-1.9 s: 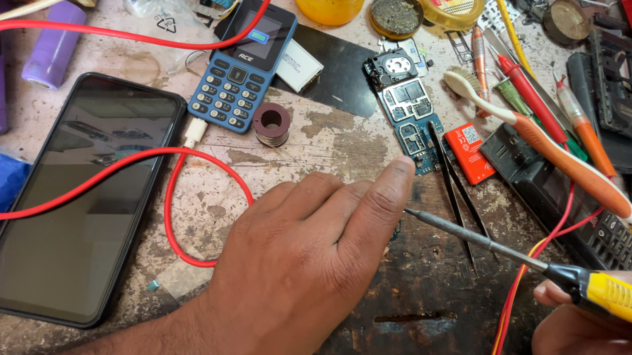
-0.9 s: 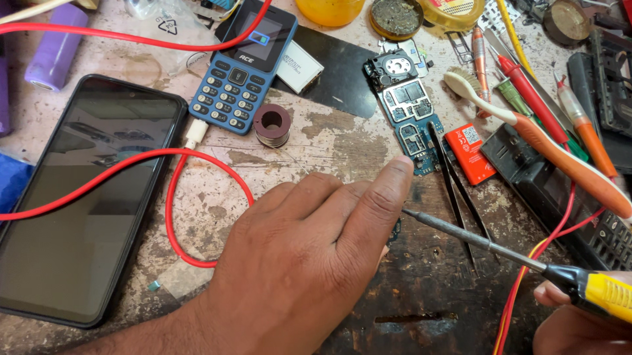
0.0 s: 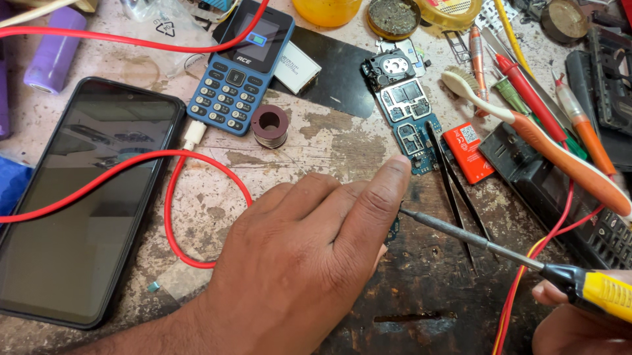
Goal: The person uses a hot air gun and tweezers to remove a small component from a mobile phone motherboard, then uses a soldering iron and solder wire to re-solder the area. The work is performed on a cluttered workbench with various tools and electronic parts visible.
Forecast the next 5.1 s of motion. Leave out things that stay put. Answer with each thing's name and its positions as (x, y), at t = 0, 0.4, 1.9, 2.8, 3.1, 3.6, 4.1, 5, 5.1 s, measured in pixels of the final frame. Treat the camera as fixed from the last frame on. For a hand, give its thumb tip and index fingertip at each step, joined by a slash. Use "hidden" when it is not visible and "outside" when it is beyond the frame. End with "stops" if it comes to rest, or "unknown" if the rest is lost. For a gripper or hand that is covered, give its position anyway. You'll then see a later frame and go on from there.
yellow-handled soldering iron: (576, 282) (574, 280) outside outside (448, 291) (409, 261) outside outside outside
black metal tweezers: (455, 192) (455, 192) (455, 192) (455, 192) (455, 192) (455, 192) (455, 192) (446, 350) (438, 349)
blue phone motherboard with white label and speaker: hidden (342, 221) (326, 231) (324, 232) (319, 237) stops
left hand: (367, 242)/(396, 159) (369, 243)/(396, 158) (381, 286)/(380, 209) (385, 284)/(384, 202) outside (431, 305)/(445, 312) outside outside outside
right hand: outside/(611, 292) outside/(613, 293) outside outside (479, 331)/(492, 297) outside (568, 322)/(577, 288) outside outside

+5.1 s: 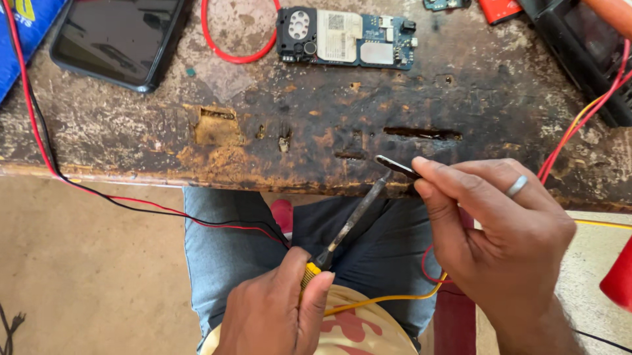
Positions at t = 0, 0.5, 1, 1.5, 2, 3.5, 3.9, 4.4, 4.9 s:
yellow-handled soldering iron: (315, 267) (320, 268) (321, 269) (320, 268) (309, 260) (279, 262) (285, 262) stops
black metal tweezers: (441, 185) (446, 180) (438, 191) (447, 182) (457, 191) (454, 191) (456, 192) (439, 182) (462, 151)
left hand: (326, 276)/(305, 275) (334, 277)/(307, 271) (340, 277)/(306, 278) (334, 277)/(309, 275) (329, 271)/(292, 260) (292, 285)/(261, 267) (280, 270)/(282, 271) (271, 263)/(286, 275) (270, 257)/(286, 273)
right hand: (427, 180)/(434, 161) (424, 173)/(433, 160) (421, 176)/(426, 163) (435, 170)/(443, 154) (445, 177)/(457, 156) (445, 179)/(457, 156) (444, 178)/(457, 156) (416, 164)/(430, 143) (442, 134)/(457, 117)

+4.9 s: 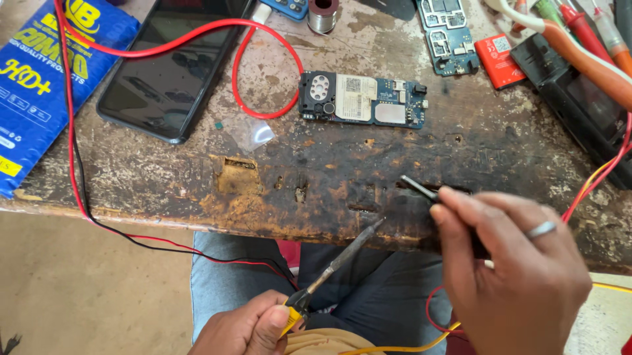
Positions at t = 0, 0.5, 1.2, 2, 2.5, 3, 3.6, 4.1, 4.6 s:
yellow-handled soldering iron: (293, 308) (382, 184) outside outside outside outside outside outside outside
black metal tweezers: (460, 211) (474, 184) stops
blue phone motherboard with white label and speaker: (362, 101) (362, 101) (362, 101) (364, 106) (362, 93) (365, 93) (366, 93) (365, 79) (364, 83)
left hand: (278, 307)/(291, 323) (361, 202)/(393, 223) (437, 125)/(405, 92) (389, 120)/(388, 58) (391, 109)/(391, 43) (392, 110)/(392, 46) (391, 103)/(393, 43) (393, 90)/(391, 32) (392, 97)/(397, 33)
right hand: (439, 202)/(452, 189) (494, 233)/(522, 224) outside outside outside outside outside outside outside

